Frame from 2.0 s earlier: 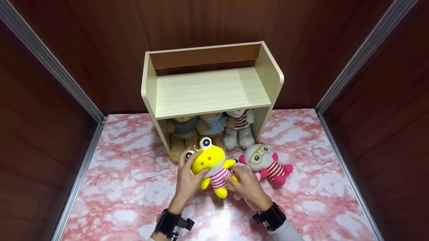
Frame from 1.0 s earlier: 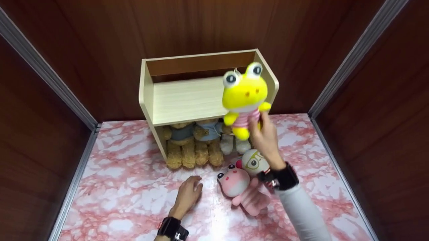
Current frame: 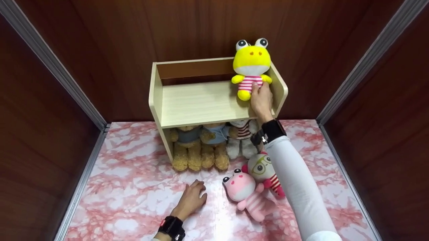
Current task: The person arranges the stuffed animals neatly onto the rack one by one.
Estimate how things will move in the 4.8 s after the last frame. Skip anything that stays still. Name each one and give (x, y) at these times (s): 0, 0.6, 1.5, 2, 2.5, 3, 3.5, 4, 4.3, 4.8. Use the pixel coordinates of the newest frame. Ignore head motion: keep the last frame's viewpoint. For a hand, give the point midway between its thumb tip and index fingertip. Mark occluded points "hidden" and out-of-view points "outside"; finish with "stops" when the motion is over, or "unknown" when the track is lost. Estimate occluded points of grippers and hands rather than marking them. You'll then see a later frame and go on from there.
pink frog plush: (247, 193) (247, 193) (247, 193) (247, 193) (250, 193) (250, 194) (247, 193) (239, 184) (234, 180) (227, 177)
left hand: (208, 190) (208, 191) (211, 189) (226, 178) (237, 178) (240, 182) (239, 180) (230, 172) (224, 167) (221, 163)
right hand: (260, 81) (265, 87) (268, 131) (262, 147) (259, 151) (260, 153) (259, 154) (253, 162) (249, 165) (240, 175)

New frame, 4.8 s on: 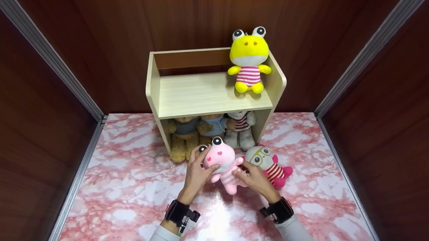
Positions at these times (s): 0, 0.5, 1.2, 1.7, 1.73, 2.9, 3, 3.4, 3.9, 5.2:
pink frog plush: (223, 165) (224, 162) (228, 155) (227, 142) (226, 141) (222, 80) (220, 76) (210, 68) (212, 67) (213, 67)
left hand: (219, 154) (215, 150) (206, 156) (209, 168) (209, 169) (209, 181) stops
right hand: (237, 166) (235, 168) (239, 160) (237, 148) (237, 147) (230, 93) (228, 89) (221, 79) (222, 78) (231, 78)

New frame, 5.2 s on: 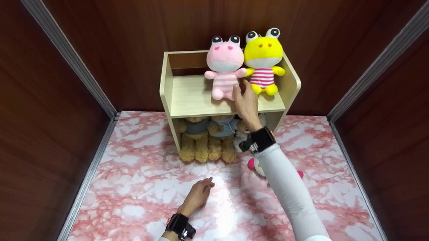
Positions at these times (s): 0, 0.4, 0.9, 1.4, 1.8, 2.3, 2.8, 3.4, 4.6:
panda plush with yellow glasses: (259, 167) (259, 167) (259, 167) (259, 167) (259, 167) (280, 165) (279, 169) (277, 171) (247, 152)
left hand: (215, 184) (216, 185) (217, 184) (217, 184) (217, 185) (217, 181) (221, 180) (229, 180) (240, 161)
right hand: (243, 80) (260, 100) (287, 127) (298, 145) (295, 155) (289, 165) (290, 175) (289, 177) (258, 164)

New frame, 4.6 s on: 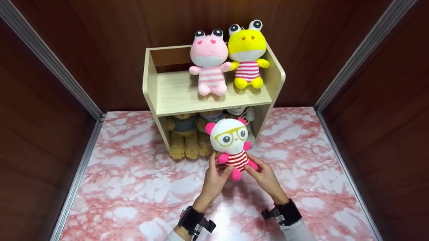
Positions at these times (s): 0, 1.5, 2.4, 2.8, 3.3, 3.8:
panda plush with yellow glasses: (232, 147) (186, 91) (176, 62) (173, 64) stops
left hand: (229, 156) (182, 99) (168, 69) (170, 73) (193, 86) unknown
right hand: (248, 157) (250, 161) (252, 162) (250, 157) (227, 107) unknown

